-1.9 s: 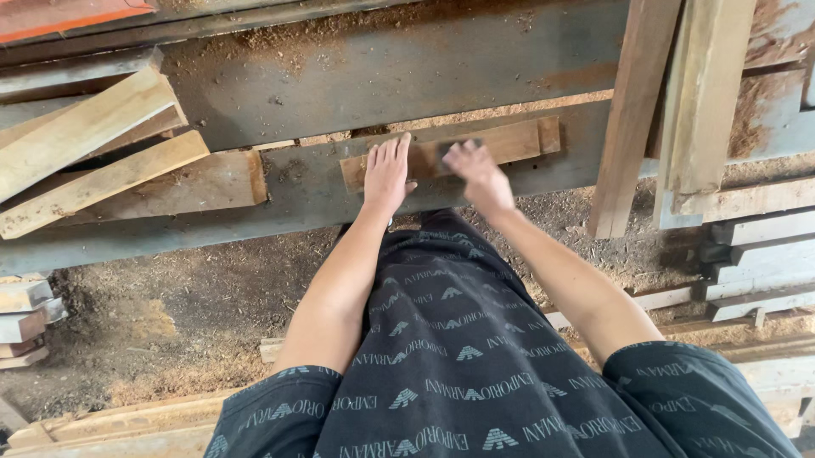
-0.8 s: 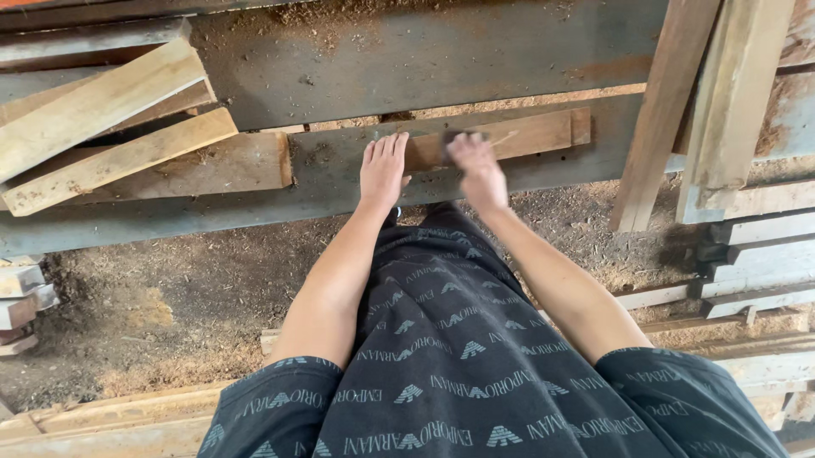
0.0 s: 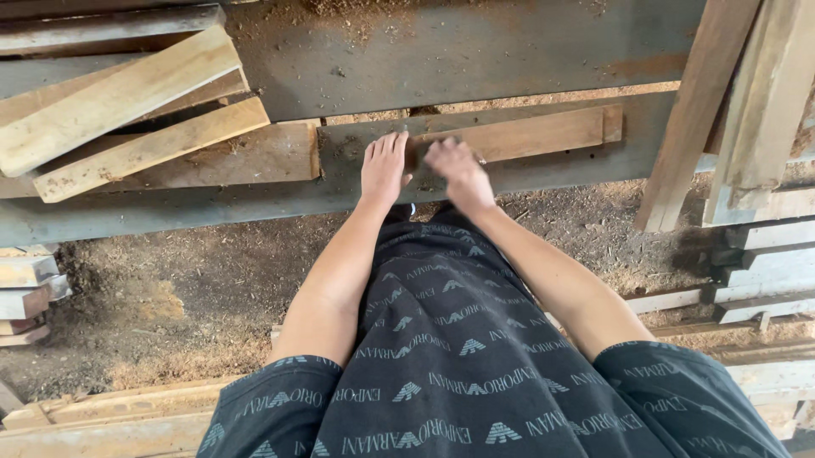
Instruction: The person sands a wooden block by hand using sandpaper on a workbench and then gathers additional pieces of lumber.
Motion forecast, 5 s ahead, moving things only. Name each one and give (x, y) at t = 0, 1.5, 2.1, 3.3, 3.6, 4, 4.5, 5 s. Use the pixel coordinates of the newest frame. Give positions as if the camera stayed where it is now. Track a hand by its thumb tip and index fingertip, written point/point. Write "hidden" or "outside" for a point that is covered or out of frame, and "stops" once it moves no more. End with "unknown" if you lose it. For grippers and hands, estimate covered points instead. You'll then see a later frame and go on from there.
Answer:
wooden block with tenon ends: (499, 141) (522, 141) (522, 141) (470, 141) (468, 134) (424, 133) (421, 125) (409, 129)
dark sandpaper piece: (430, 155) (419, 177) (444, 150) (525, 105) (521, 111) (475, 120) (494, 105) (381, 113)
left hand: (405, 178)/(403, 132) (380, 153)/(378, 125) (381, 154)/(382, 123) (398, 172)/(392, 152) (413, 165)/(418, 136) (366, 158)/(376, 128) (362, 152)/(362, 120) (304, 113)/(313, 110)
right hand: (459, 172)/(431, 153) (436, 192)/(410, 176) (465, 161)/(439, 149) (533, 134)/(526, 113) (521, 137)/(520, 116) (488, 147)/(482, 126) (498, 110)/(504, 104) (389, 135)/(395, 137)

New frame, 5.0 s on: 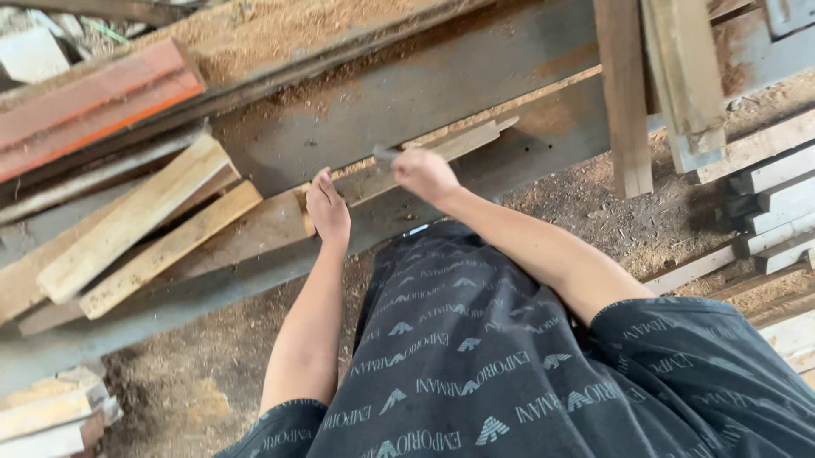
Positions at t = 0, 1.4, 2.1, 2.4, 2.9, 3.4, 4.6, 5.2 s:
wooden block with tenon ends: (414, 163) (428, 166) (434, 166) (432, 160) (428, 166) stops
dark sandpaper piece: (386, 156) (495, 119) (488, 134) (496, 125) (473, 153) (484, 136) (477, 158) (464, 155)
left hand: (322, 175)/(328, 171) (455, 169)/(449, 148) (452, 169)/(451, 144) (451, 167)/(451, 142) (453, 168)/(452, 143) (453, 166)/(453, 140) (433, 166)/(434, 148) (431, 167)/(433, 149)
right hand: (398, 173)/(403, 173) (509, 134)/(498, 117) (510, 151)/(489, 129) (515, 145)/(502, 121) (501, 159)/(477, 147) (510, 153)/(489, 130) (498, 167)/(470, 155) (493, 163)/(467, 149)

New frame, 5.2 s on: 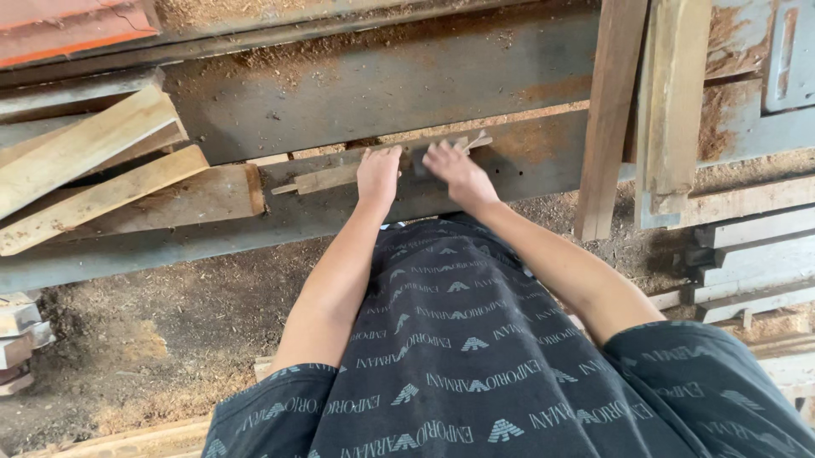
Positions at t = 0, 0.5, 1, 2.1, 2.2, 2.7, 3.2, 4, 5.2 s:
dark sandpaper piece: (427, 162) (435, 173) (441, 157) (431, 161) (432, 176) (482, 110) (461, 138) (470, 136) (437, 162)
right hand: (455, 175)/(429, 156) (456, 187)/(428, 171) (472, 171)/(445, 150) (455, 170)/(430, 150) (456, 196)/(428, 180) (495, 135)/(488, 117) (480, 159)/(463, 135) (487, 160)/(473, 133) (464, 181)/(440, 160)

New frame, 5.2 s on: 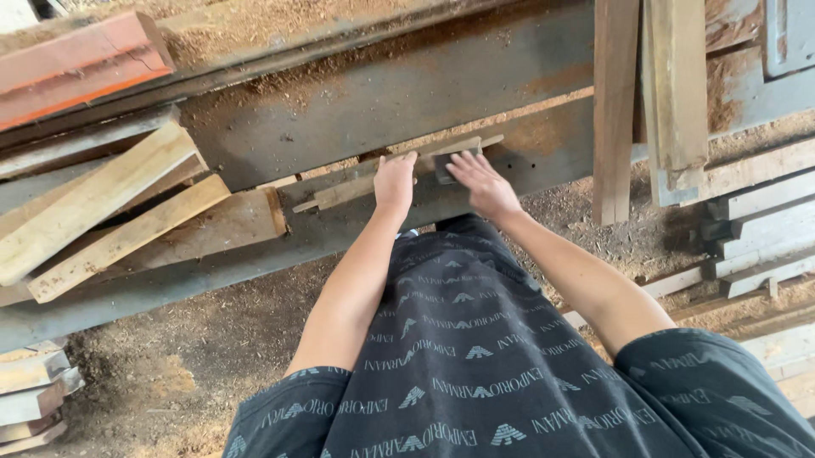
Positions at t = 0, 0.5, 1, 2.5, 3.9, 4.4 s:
dark sandpaper piece: (448, 167) (463, 160) (478, 138) (439, 145) (458, 139) (467, 141)
left hand: (406, 168)/(414, 154) (408, 174)/(414, 157) (406, 176)/(413, 157) (405, 171)/(413, 156) (405, 178)/(413, 158) (412, 189)/(413, 156)
right hand: (476, 183)/(451, 164) (483, 179)/(467, 155) (495, 163)/(483, 136) (462, 167)/(444, 143) (480, 158)/(462, 134) (488, 164)/(471, 138)

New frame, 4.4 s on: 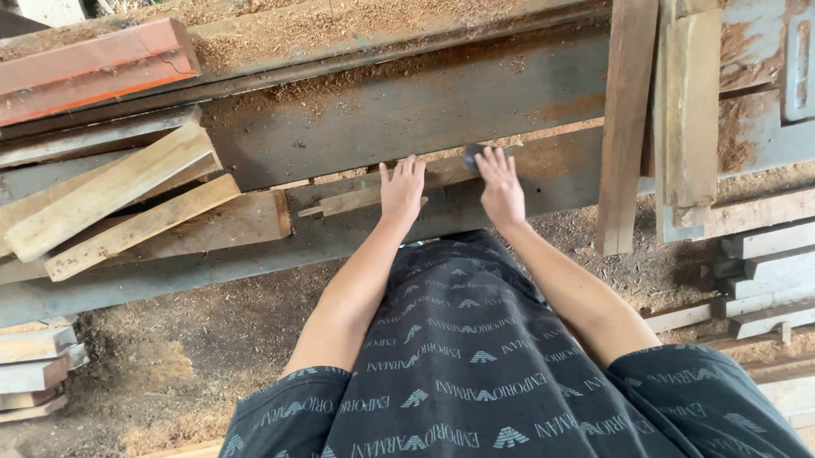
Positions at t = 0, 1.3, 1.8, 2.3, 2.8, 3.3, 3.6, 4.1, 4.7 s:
dark sandpaper piece: (475, 155) (482, 163) (463, 162) (453, 175) (480, 152) (465, 159) (476, 154) (476, 151) (427, 182)
left hand: (418, 198)/(421, 166) (434, 188)/(436, 174) (433, 189)/(436, 171) (431, 190)/(430, 172) (417, 188)/(417, 165) (412, 191)/(410, 167) stops
right hand: (494, 179)/(479, 153) (500, 186)/(485, 161) (483, 188)/(470, 161) (479, 192)/(458, 172) (493, 177)/(484, 151) (482, 181)/(466, 156) (492, 181)/(480, 153) (488, 179)/(479, 153) (455, 206)/(433, 185)

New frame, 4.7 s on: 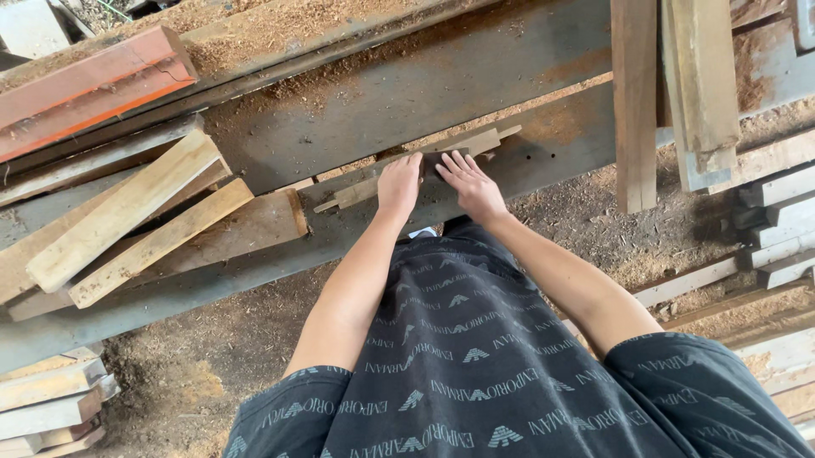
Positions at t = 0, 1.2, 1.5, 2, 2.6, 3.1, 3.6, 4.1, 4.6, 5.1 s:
dark sandpaper piece: (436, 165) (461, 141) (480, 131) (465, 136) (440, 153) (433, 162) (420, 170) (403, 179) (407, 176) (398, 188)
left hand: (418, 179)/(418, 156) (417, 181)/(417, 155) (415, 182)/(413, 153) (401, 186)/(398, 164) (405, 182)/(397, 154) (405, 184)/(398, 159) (396, 184)/(389, 157) (368, 201)/(351, 176) (380, 195)/(367, 172) (371, 179)/(363, 165)
right hand: (465, 187)/(442, 168) (487, 167)/(469, 139) (493, 159)/(474, 136) (483, 163)/(464, 139) (467, 171)/(446, 147) (462, 179)/(442, 154) (449, 186)/(425, 168) (432, 192)/(405, 178) (436, 187)/(412, 172) (421, 196)/(396, 182)

